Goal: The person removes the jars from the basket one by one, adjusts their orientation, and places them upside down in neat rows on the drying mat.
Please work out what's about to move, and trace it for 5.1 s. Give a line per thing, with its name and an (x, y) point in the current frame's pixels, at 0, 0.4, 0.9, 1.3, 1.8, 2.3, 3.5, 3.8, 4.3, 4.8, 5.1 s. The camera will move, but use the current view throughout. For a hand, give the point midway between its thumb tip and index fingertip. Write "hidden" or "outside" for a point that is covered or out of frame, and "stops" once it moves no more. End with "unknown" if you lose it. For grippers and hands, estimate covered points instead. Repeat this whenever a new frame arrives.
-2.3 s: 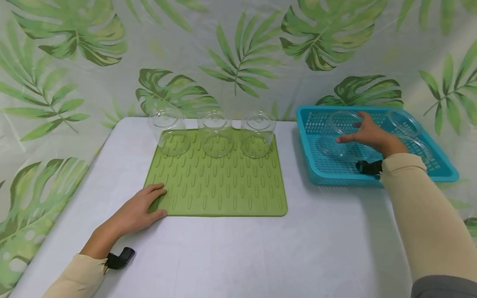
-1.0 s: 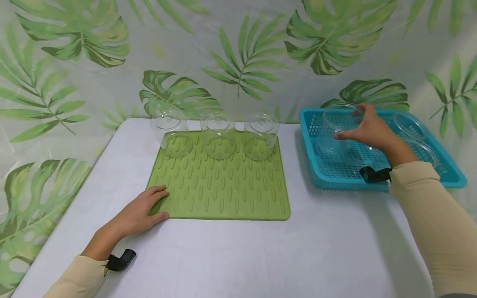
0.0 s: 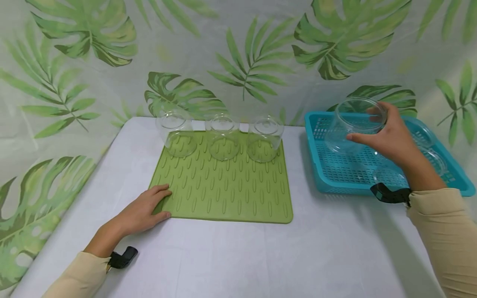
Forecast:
clear plastic jar: (353, 127) (351, 126) (341, 126) (311, 138) (263, 162) (247, 179) (244, 186) (244, 191) (243, 195) (243, 195) (239, 195)
right hand: (364, 116) (360, 116) (348, 116) (317, 131) (266, 158) (247, 175) (243, 183) (241, 187) (242, 190) (244, 191) (247, 192)

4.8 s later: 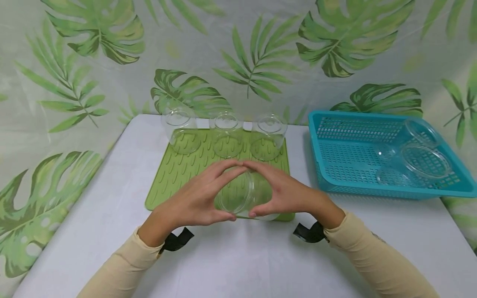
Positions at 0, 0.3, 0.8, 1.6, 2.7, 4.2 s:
clear plastic jar: (247, 191) (242, 191) (238, 189) (239, 172) (241, 167) (271, 168)
left hand: (244, 194) (237, 192) (225, 187) (218, 171) (217, 167) (167, 201)
right hand: (248, 187) (250, 189) (256, 189) (266, 169) (268, 161) (285, 164)

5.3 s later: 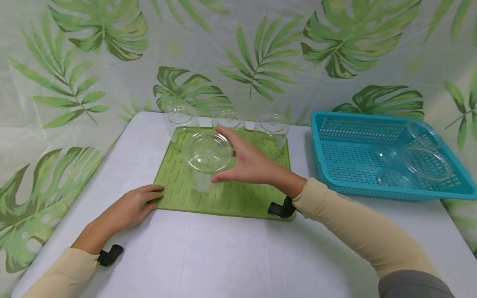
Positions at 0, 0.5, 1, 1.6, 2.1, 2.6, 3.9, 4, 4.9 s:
clear plastic jar: (208, 161) (193, 161) (185, 162) (179, 163) stops
right hand: (216, 152) (199, 152) (191, 151) (186, 151) (187, 152) (193, 152) (273, 182) (277, 181) (363, 153)

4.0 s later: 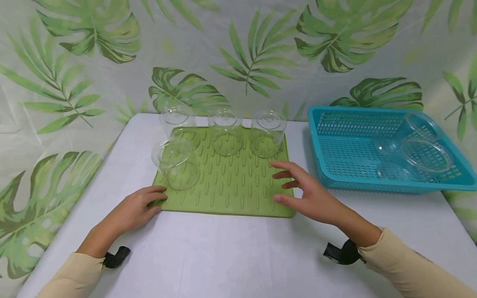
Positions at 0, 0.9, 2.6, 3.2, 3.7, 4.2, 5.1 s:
clear plastic jar: (414, 161) (414, 161) (415, 160) (408, 160) hidden hidden (397, 134)
right hand: (275, 179) (361, 148) (431, 159) (426, 157) unknown

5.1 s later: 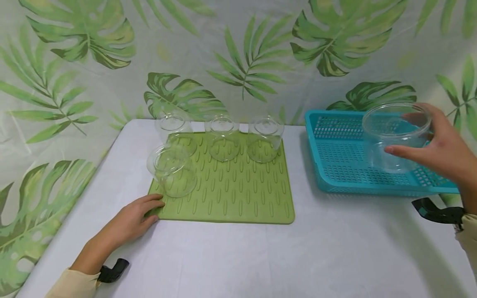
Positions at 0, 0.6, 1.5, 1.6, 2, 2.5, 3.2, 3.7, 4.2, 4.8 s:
clear plastic jar: (394, 138) (353, 138) (308, 151) (306, 151) (297, 153) (278, 156) (261, 164) (259, 166) (257, 169) (255, 171)
left hand: (166, 208) (166, 208) (149, 198) (143, 190) (148, 153) (212, 148) (253, 162) (255, 165) (252, 168) (247, 170)
right hand: (398, 125) (355, 130) (307, 148) (305, 149) (293, 151) (279, 153) (257, 165) (255, 167) (258, 170) (272, 174)

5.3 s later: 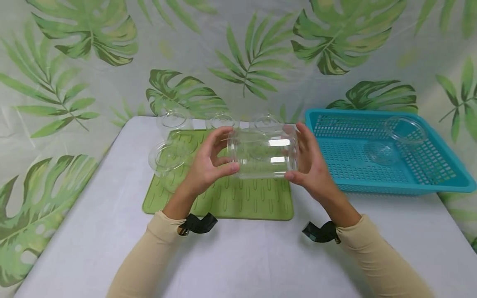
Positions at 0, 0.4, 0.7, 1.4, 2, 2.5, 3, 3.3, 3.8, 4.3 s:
clear plastic jar: (263, 152) (267, 149) (267, 151) (279, 162) (291, 170) (296, 176) (298, 177) (298, 176) (296, 172) (286, 167)
left hand: (240, 145) (243, 142) (242, 145) (205, 196) (155, 201) (154, 197) (157, 197) (162, 197) (166, 199) (167, 200)
right hand: (291, 146) (296, 139) (296, 140) (295, 156) (305, 166) (310, 171) (311, 173) (311, 172) (307, 169) (300, 163)

